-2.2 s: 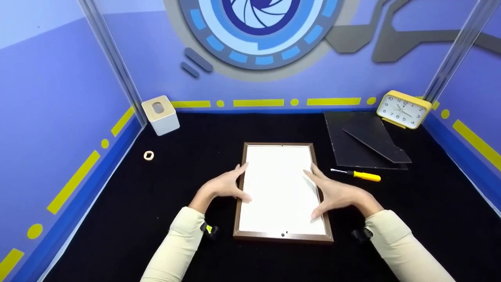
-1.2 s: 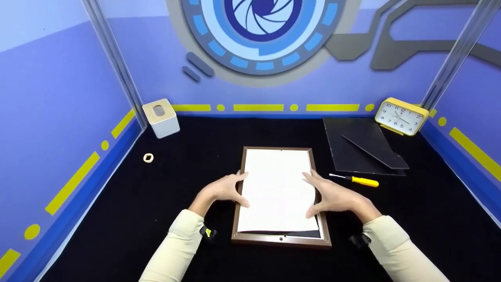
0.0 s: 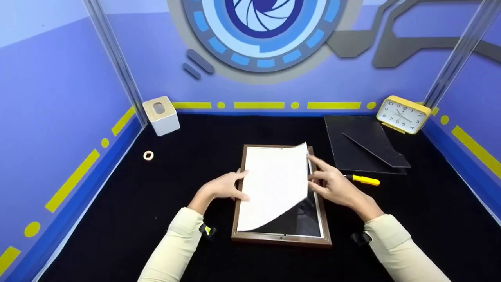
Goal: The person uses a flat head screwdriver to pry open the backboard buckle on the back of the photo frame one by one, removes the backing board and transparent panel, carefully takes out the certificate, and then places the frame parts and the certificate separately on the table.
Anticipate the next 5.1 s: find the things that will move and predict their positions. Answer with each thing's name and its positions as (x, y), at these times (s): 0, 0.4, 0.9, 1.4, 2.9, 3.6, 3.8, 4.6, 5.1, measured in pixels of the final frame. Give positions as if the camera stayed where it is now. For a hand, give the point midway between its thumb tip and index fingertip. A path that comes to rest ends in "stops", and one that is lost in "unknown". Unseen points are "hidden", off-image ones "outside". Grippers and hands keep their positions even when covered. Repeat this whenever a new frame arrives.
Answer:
white paper certificate: (276, 183) (278, 188) (279, 188) (277, 175) (322, 139) (294, 124) (295, 120) (288, 128) (286, 130)
left hand: (252, 186) (252, 186) (252, 186) (248, 173) (250, 181) stops
right hand: (313, 186) (313, 189) (313, 188) (316, 175) (342, 148) (302, 135) (299, 132) (291, 137) (289, 136)

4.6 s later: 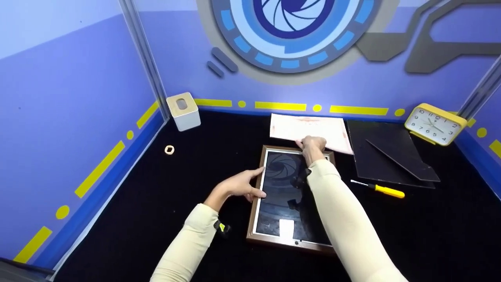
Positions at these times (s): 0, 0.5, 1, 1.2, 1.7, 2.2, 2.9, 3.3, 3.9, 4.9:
right hand: (312, 141) (310, 140) (314, 141) (321, 151) (327, 196) (328, 205) (329, 205) (329, 205) (329, 205) (333, 196)

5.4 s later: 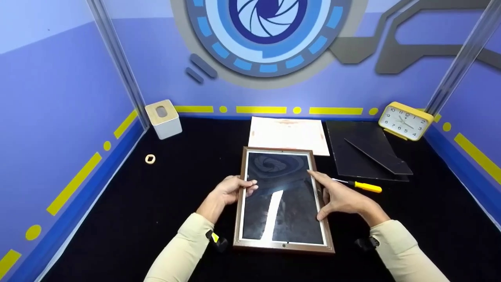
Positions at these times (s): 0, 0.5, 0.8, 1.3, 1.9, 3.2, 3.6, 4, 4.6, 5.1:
transparent panel: (281, 195) (281, 195) (282, 194) (281, 194) (281, 196) (281, 193) (281, 194) (285, 192) (271, 152) (226, 144)
left hand: (256, 185) (256, 186) (257, 184) (251, 177) (251, 179) (252, 173) (253, 172) (249, 172) (251, 178) (249, 183)
right hand: (314, 194) (316, 193) (317, 194) (315, 194) (315, 196) (311, 188) (308, 188) (313, 183) (301, 154) (257, 145)

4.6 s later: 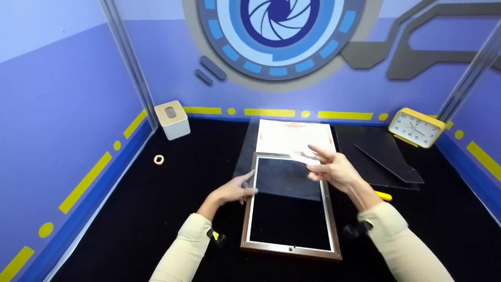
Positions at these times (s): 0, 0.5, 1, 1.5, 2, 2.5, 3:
transparent panel: (280, 157) (235, 148) (222, 147) stops
left hand: (259, 182) (256, 187) (259, 187) (257, 189) (257, 191) (259, 193) unknown
right hand: (310, 159) (266, 149) (247, 150) (240, 153) (233, 165) (233, 171) unknown

